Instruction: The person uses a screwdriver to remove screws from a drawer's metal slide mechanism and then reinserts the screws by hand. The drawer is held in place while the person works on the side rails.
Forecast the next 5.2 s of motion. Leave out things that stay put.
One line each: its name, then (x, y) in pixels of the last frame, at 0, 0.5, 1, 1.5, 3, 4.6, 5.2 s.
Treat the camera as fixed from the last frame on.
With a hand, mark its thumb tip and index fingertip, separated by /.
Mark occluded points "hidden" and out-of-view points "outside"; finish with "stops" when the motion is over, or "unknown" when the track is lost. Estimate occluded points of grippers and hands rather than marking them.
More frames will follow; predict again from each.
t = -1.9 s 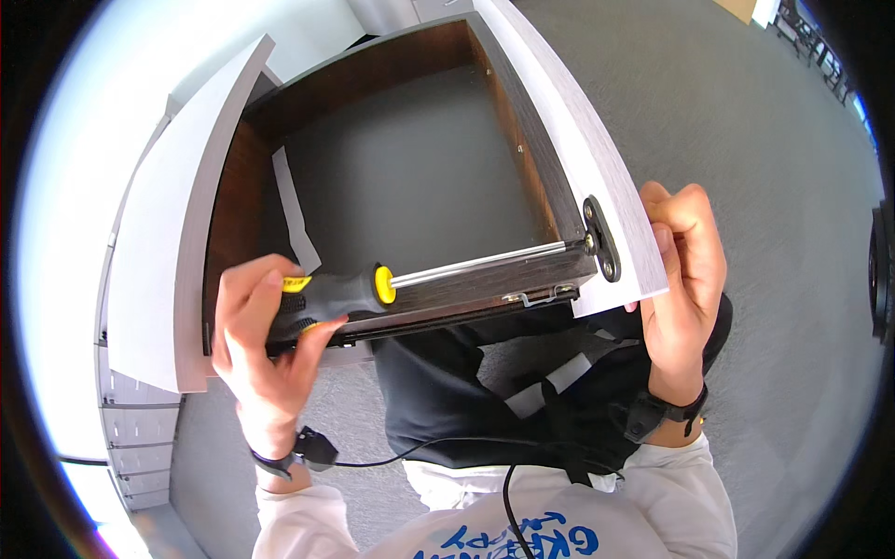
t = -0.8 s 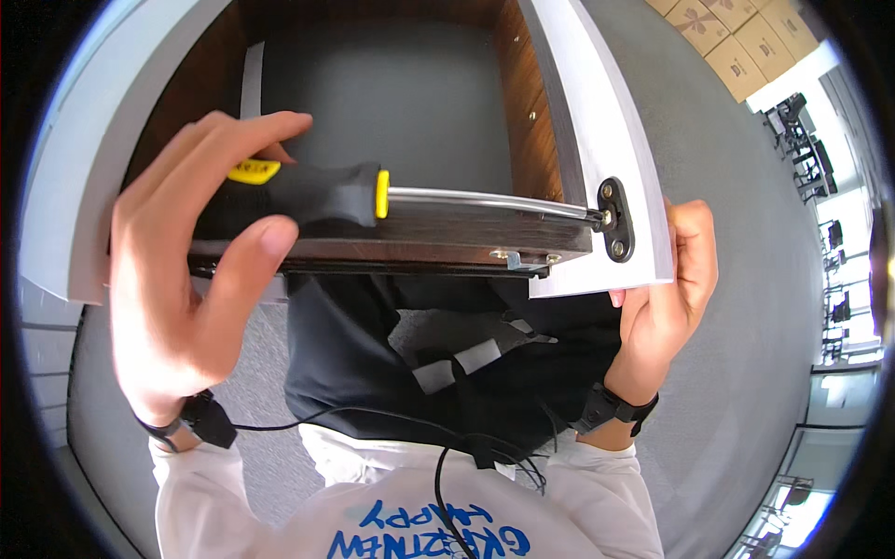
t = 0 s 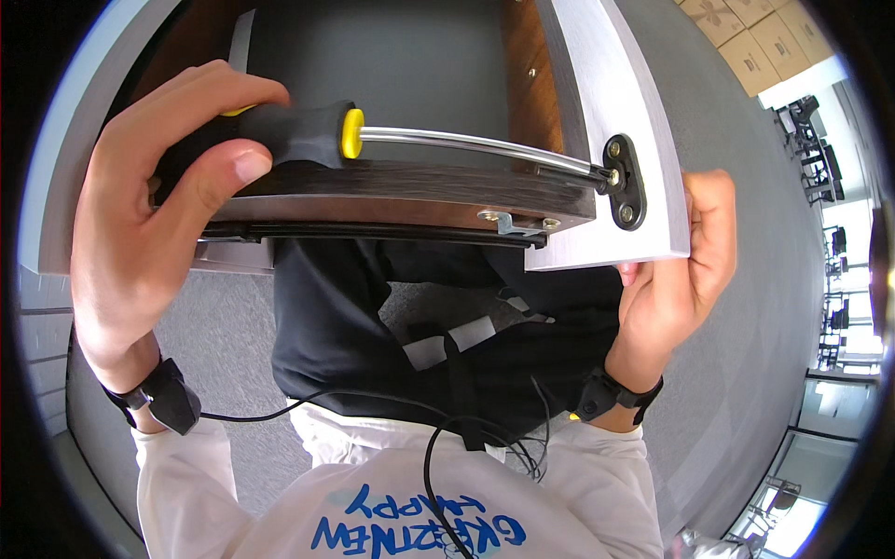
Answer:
black and yellow screwdriver: (354, 133) (354, 153) (331, 144) (371, 157) (282, 399) (321, 287) (320, 255)
left hand: (255, 158)/(263, 113) (276, 201)/(249, 119) (187, 182)/(234, 120) (216, 223)/(256, 110) (247, 415)/(222, 351) (251, 350)/(210, 303) (242, 315)/(226, 268)
right hand: (681, 185)/(655, 206) (679, 188)/(651, 202) (666, 188)/(635, 187) (686, 207)/(663, 209) (687, 222)/(677, 215) (652, 235)/(644, 198) (658, 226)/(662, 193)

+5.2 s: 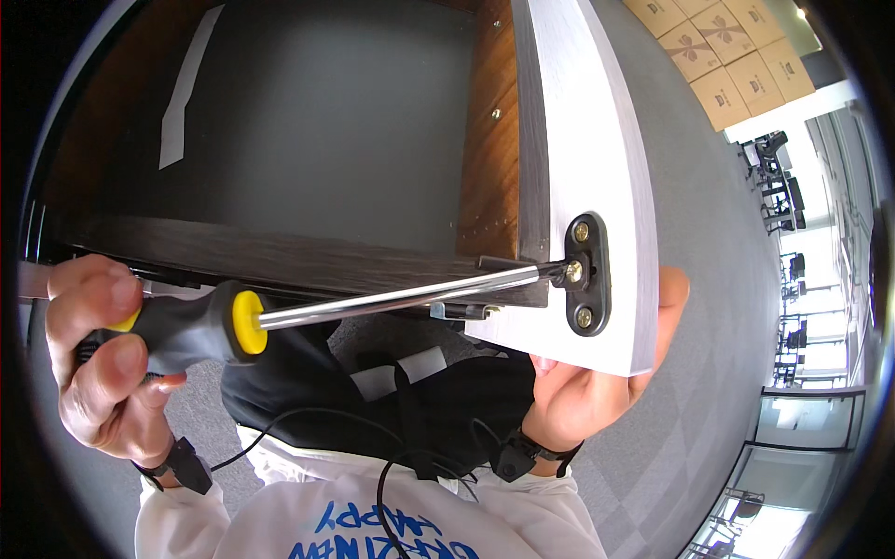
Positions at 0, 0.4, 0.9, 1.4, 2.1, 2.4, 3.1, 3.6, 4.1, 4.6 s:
black and yellow screwdriver: (252, 321) (253, 334) (254, 325) (251, 323) (254, 318) (252, 321) (283, 258) (301, 248) (308, 240) (287, 265)
left hand: (180, 373)/(158, 346) (185, 383)/(157, 359) (187, 371)/(160, 348) (187, 371)/(156, 341) (192, 373)/(161, 341) (195, 375)/(161, 339) (161, 315)/(159, 188) (211, 323)/(178, 201) (228, 303)/(198, 181) (199, 293)/(166, 230)
right hand: (608, 309)/(618, 270) (598, 321)/(613, 280) (598, 326)/(612, 280) (596, 325)/(615, 275) (596, 325)/(609, 286) (594, 321)/(611, 287) (606, 338)/(617, 312) (627, 319)/(613, 311) (635, 313)/(610, 310) (615, 328)/(614, 316)

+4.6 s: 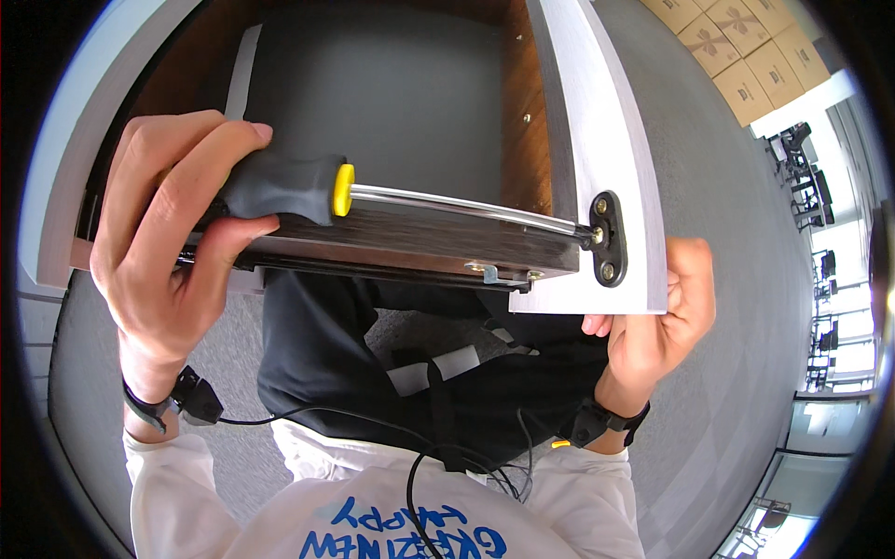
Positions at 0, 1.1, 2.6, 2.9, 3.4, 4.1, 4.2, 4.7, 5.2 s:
black and yellow screwdriver: (344, 190) (346, 190) (383, 405) (393, 416) (364, 396) (335, 397) (329, 393) (326, 383) (312, 372)
left hand: (258, 218)/(243, 147) (297, 216)/(269, 157) (355, 414)/(344, 372) (361, 422)/(360, 384) (342, 407)/(330, 366) (316, 404)/(311, 371) (311, 401)/(306, 369) (311, 393)/(306, 363) (304, 385)/(302, 354)
right hand: (641, 259)/(639, 248) (634, 254)/(622, 243) (593, 297)/(681, 241) (590, 271)/(680, 212) (580, 307)/(648, 236) (495, 352)/(515, 337) (473, 296)/(486, 279) (490, 267)/(494, 264) (460, 269)/(485, 267)

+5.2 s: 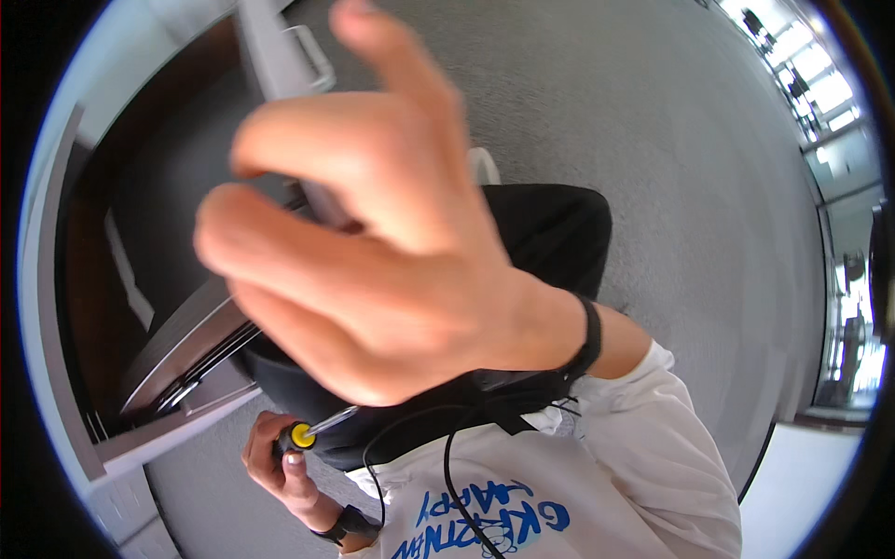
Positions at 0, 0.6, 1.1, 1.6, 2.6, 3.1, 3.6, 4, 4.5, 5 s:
black and yellow screwdriver: (303, 435) (345, 383) (438, 351) hidden hidden hidden hidden hidden hidden hidden
black-headed keys on a ring: hidden (607, 199) (607, 199) (621, 210) (483, 129) (406, 173) (436, 147) (431, 170) (440, 165) (501, 127)
left hand: (293, 454)/(293, 423) (344, 397)/(330, 377) (414, 366)/(407, 351) (418, 344)/(418, 326) (354, 277)/(266, 189) (388, 273)/(266, 192) (396, 286)/(280, 170) (308, 338)/(246, 253) (302, 329)/(234, 244) (266, 424)/(240, 391)
right hand: (229, 263)/(237, 241) (613, 240)/(615, 222) (589, 220)/(595, 195) (621, 217)/(621, 203) (459, 179)/(460, 134) (408, 197)/(413, 159) (414, 170)/(412, 162) (409, 171)/(428, 184) (420, 139)/(414, 150) (429, 173)/(441, 102)

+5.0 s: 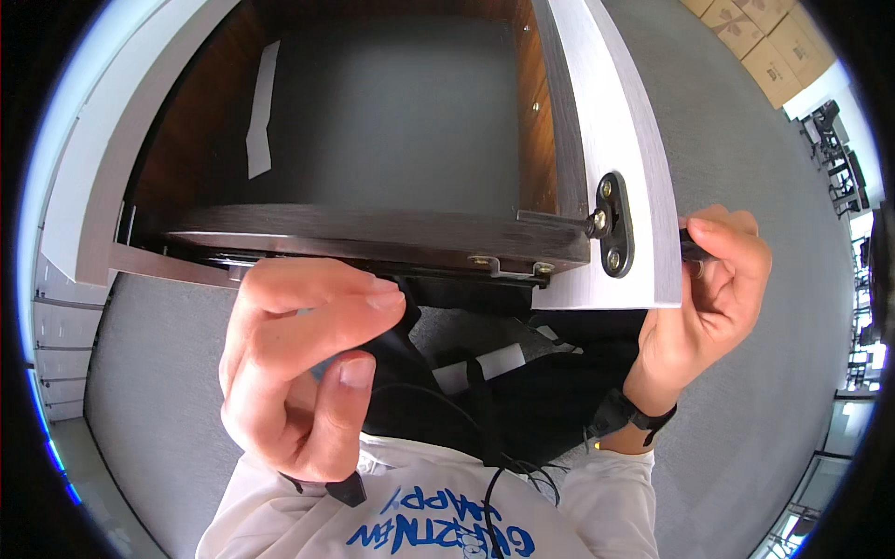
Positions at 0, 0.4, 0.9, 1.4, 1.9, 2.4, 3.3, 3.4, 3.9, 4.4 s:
black and yellow screwdriver: hidden hidden hidden hidden hidden (475, 381) (550, 434) (560, 414) (539, 411) (541, 423)
black-headed keys on a ring: (692, 245) (714, 229) (692, 205) stops
left hand: (354, 352)/(374, 310) (445, 376)/(466, 355) (545, 367)/(550, 359) (507, 349)/(512, 335) (503, 337)/(508, 332) (463, 371)/(465, 367) (455, 251)/(488, 226) (468, 237)/(498, 212) (471, 203)/(503, 154) (470, 207)/(497, 158)
right hand: (644, 246)/(698, 211) (657, 303)/(716, 256) (594, 399)/(599, 377) (563, 399)/(558, 385) (542, 412)/(535, 398) (496, 409)/(517, 356) (513, 508)/(566, 464) (534, 511)/(579, 461) (467, 514)/(564, 481) (469, 533)/(561, 479)

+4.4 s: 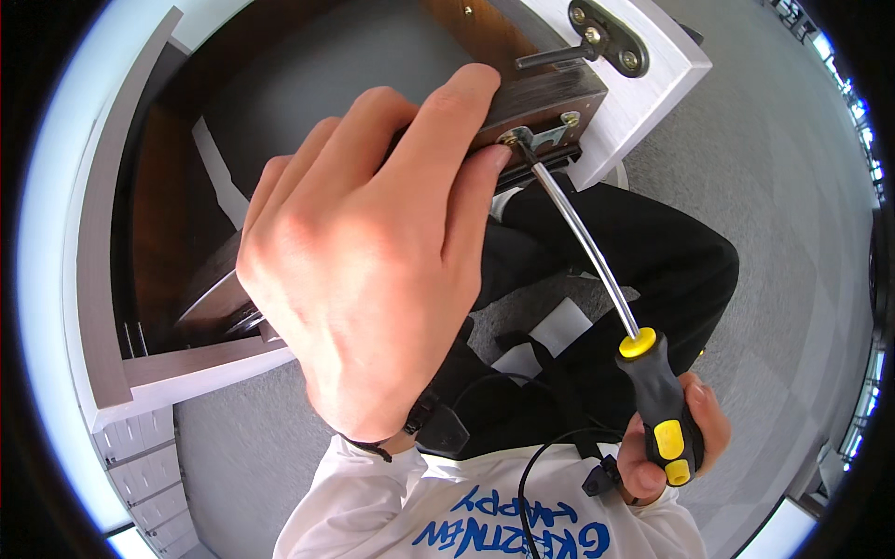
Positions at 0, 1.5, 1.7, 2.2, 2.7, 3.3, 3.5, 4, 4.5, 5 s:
black and yellow screwdriver: (638, 342) (618, 342) (613, 339) (616, 328) (615, 321) (616, 333) (618, 338) (637, 347) (622, 351) (622, 322)
left hand: (466, 148)/(468, 85) (464, 148)/(475, 84) (459, 148)/(477, 86) (573, 439)/(551, 342) (657, 434)/(631, 400) (645, 432)/(657, 392) (636, 433)/(651, 393) (639, 445)/(659, 409) (622, 449)/(650, 404) (670, 429)/(648, 396)
right hand: (613, 491)/(682, 391) (608, 482)/(670, 406) (573, 480)/(662, 407) (591, 448)/(680, 397) (621, 439)/(677, 402) (609, 470)/(710, 438) (598, 498)/(700, 398) (624, 489)/(702, 404) (597, 479)/(680, 425) (649, 438)/(658, 419)

